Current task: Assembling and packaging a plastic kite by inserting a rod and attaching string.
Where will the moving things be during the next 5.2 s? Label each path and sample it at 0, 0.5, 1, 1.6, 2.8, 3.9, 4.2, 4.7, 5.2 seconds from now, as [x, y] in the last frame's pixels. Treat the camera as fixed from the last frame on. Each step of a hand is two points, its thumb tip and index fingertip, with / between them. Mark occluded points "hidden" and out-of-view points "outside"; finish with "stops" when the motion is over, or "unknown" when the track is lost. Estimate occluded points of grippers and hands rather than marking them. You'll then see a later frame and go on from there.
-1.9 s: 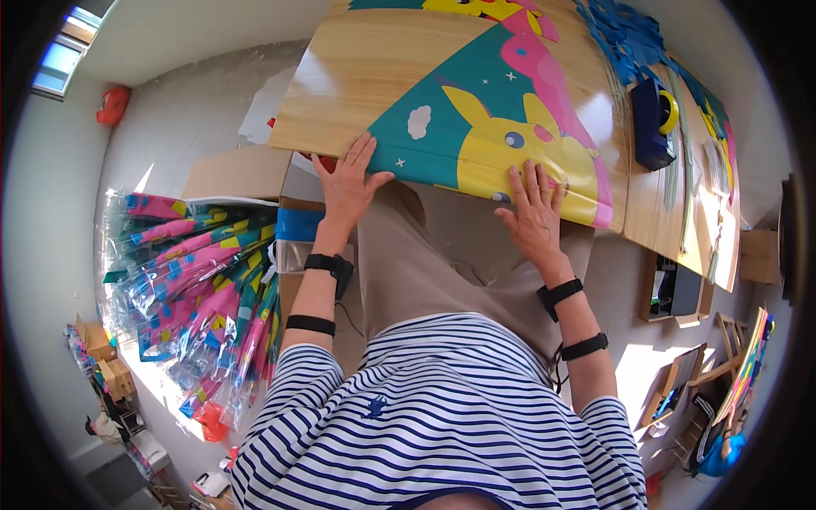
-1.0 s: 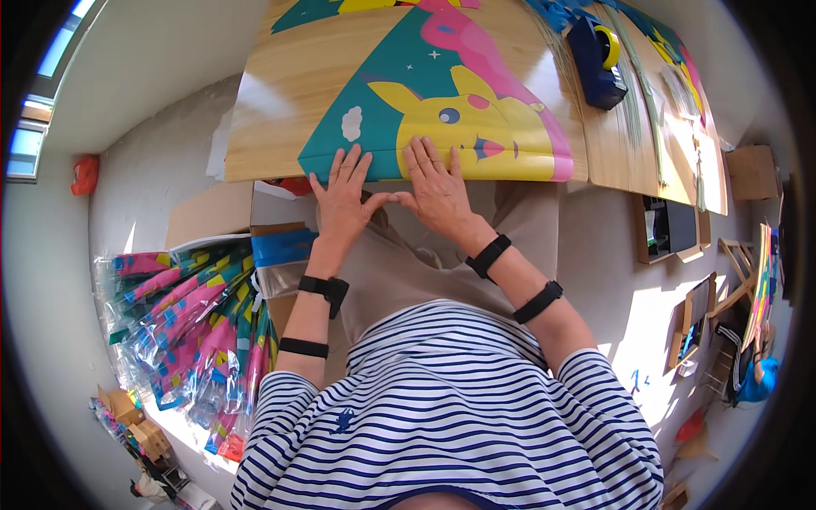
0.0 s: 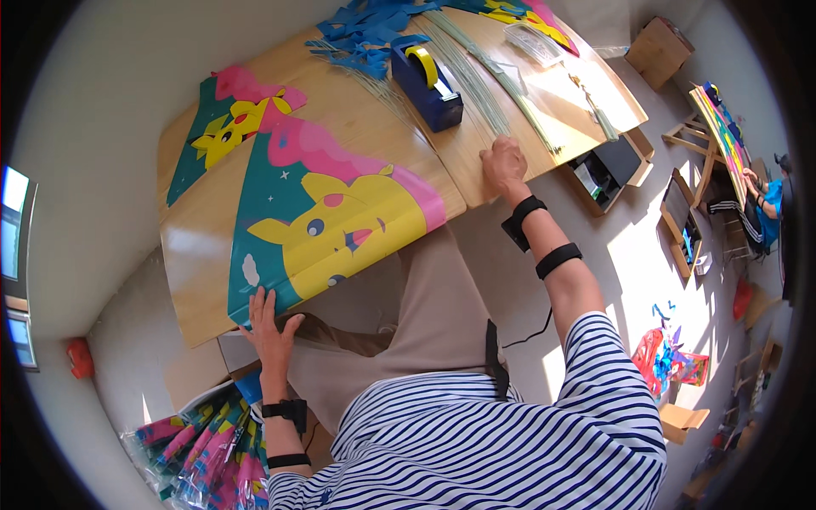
thin pale rod: hidden hidden [477, 101] [321, 290] hidden hidden hidden hidden hidden
thin pale rod with center connector: hidden hidden hidden hidden hidden hidden [472, 64] [403, 77] [320, 260]
left hand: [302, 317]/[271, 293] [301, 317]/[271, 293] [301, 316]/[272, 293] [260, 272]/[267, 262] [302, 293]/[302, 291] [312, 302]/[311, 299] [312, 304]/[311, 302] [307, 302]/[306, 300] [278, 300]/[274, 297]
right hand: [486, 154]/[494, 148] [500, 142]/[501, 145] [510, 155]/[513, 156] [404, 305]/[408, 298] [513, 121]/[516, 121] [495, 115]/[498, 116] [500, 114]/[499, 116] [470, 120]/[471, 122] [365, 242]/[361, 241]

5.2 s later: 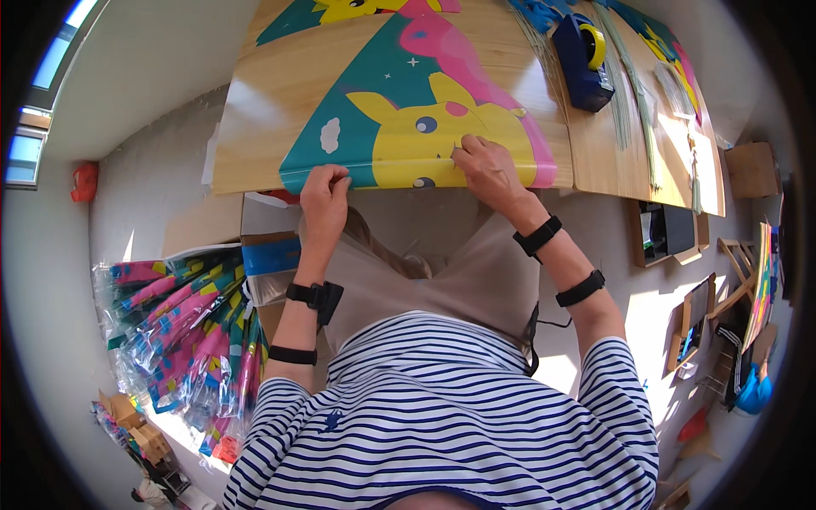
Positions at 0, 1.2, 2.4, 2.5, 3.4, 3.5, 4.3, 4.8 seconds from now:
thin pale rod with center connector: [414, 159] [421, 157] [419, 158] [417, 158] [416, 158] [417, 157] [421, 157] [443, 155]
left hand: [346, 179]/[344, 174] [376, 159]/[374, 159] [378, 159]/[376, 159] [376, 159]/[375, 158] [376, 160]/[375, 159] [377, 160]/[375, 159] [375, 159]/[374, 158] [351, 195]/[350, 192]
right hand: [467, 165]/[465, 163] [457, 163]/[456, 159] [466, 161]/[462, 152] [465, 161]/[462, 153] [467, 161]/[463, 153] [467, 160]/[463, 153] [464, 160]/[462, 155] [563, 139]/[567, 136]

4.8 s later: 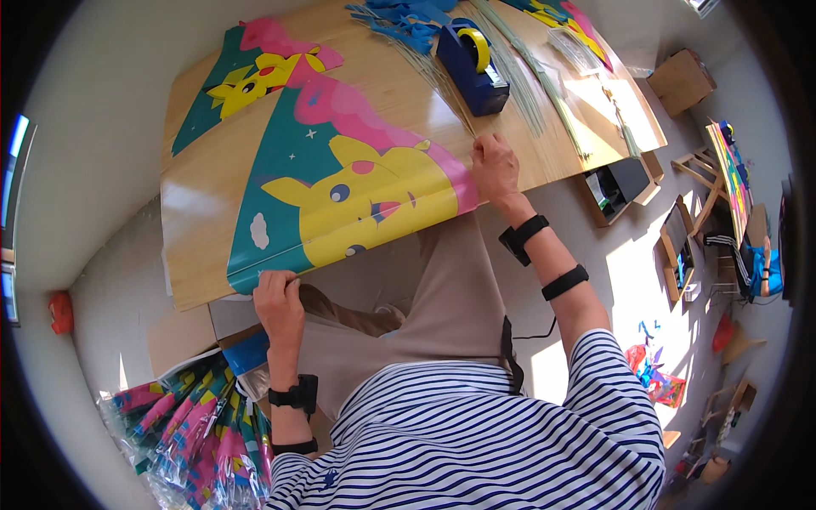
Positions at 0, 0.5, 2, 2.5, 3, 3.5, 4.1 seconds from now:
thin pale rod: hidden hidden hidden hidden [501, 74] [493, 91] [375, 204]
left hand: [295, 281]/[292, 279] [298, 304]/[295, 302] outside outside outside [396, 209]/[401, 187] [350, 192]/[362, 182]
right hand: [476, 151]/[479, 147] [531, 130]/[532, 128] [540, 133]/[535, 133] [544, 130]/[543, 130] [545, 134]/[542, 134] [546, 190]/[544, 195] [503, 283]/[504, 286]

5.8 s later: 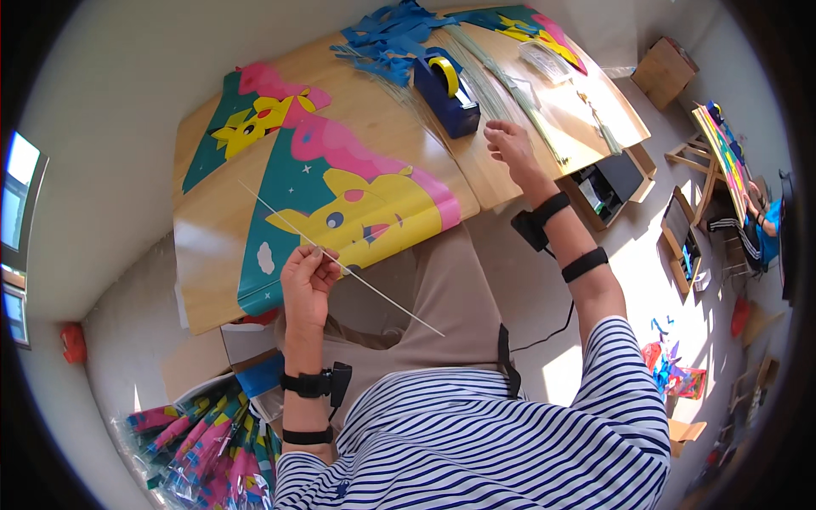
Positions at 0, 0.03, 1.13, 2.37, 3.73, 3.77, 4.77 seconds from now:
thin pale rod: [339, 264] [340, 265] [348, 264] [489, 197] [505, 227] [506, 227] [460, 159]
strip of clear tape: hidden hidden [472, 113] [529, 219] [538, 240] [539, 238] [539, 220]
left hand: [315, 248]/[317, 249] [315, 251]/[317, 252] [324, 247]/[327, 246] [479, 177]/[480, 177] [492, 199]/[495, 199] [492, 200]/[496, 199] [444, 121]/[445, 120]
right hand: [486, 128]/[485, 128] [483, 119]/[482, 120] [481, 108]/[483, 113] [574, 311]/[571, 314] [576, 323]/[574, 326] [576, 323]/[574, 327] [595, 325]/[592, 332]

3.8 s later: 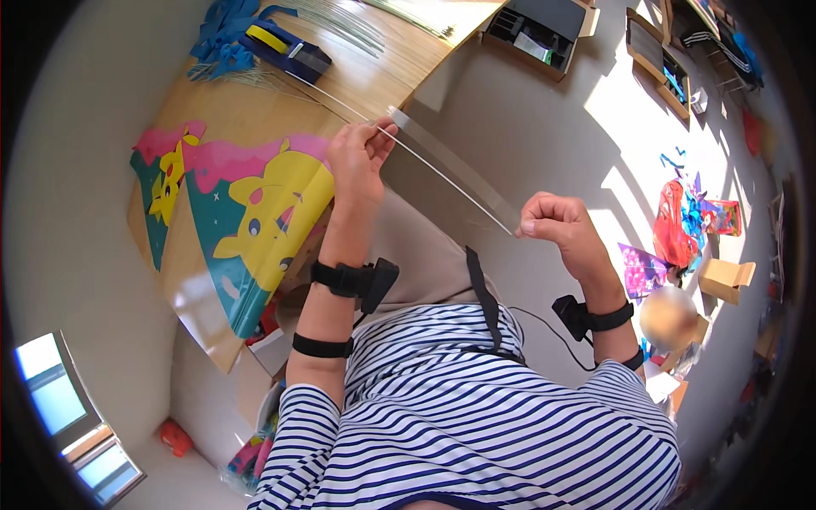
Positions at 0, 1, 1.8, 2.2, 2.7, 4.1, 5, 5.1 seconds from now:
thin pale rod: [402, 144] [334, 97] [413, 150] [411, 143] [294, 121] hidden hidden hidden
strip of clear tape: [433, 143] [418, 125] [442, 149] [431, 142] [428, 139] [414, 132] [310, 200] [291, 226]
left hand: [369, 126]/[374, 122] [295, 75]/[297, 72] [376, 127]/[383, 123] [383, 127]/[386, 123] [264, 113]/[268, 112] [315, 63]/[316, 66] [168, 220]/[166, 217] [162, 262]/[160, 260]
right hand: [528, 225]/[528, 229] [547, 226]/[547, 235] [534, 229]/[532, 232] [536, 230]/[536, 235] [542, 221]/[541, 223] [535, 220]/[534, 221] [497, 211]/[499, 210] [478, 208]/[482, 206]

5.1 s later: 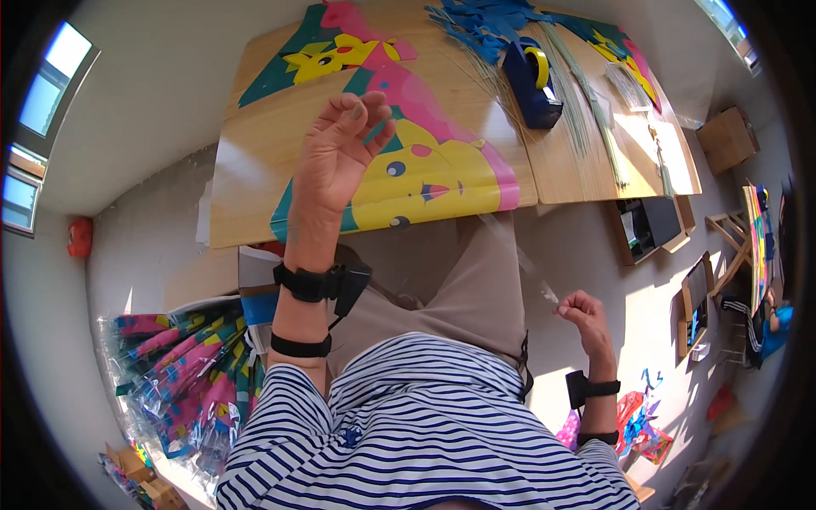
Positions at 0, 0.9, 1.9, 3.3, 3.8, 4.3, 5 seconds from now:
strip of clear tape: [478, 210] [338, 243] [344, 208] [370, 193] [376, 184] [348, 190] [328, 207]
left hand: [357, 109]/[352, 104] [212, 249]/[207, 240] [208, 237]/[205, 232] [248, 208]/[246, 206] [254, 187]/[252, 185] [225, 210]/[222, 205] [212, 229]/[209, 224]
right hand: [563, 308]/[563, 309] [521, 240]/[521, 233] [499, 177]/[500, 175] [491, 163]/[486, 151] [500, 157]/[496, 146] [479, 157]/[473, 146] [456, 176]/[449, 164]

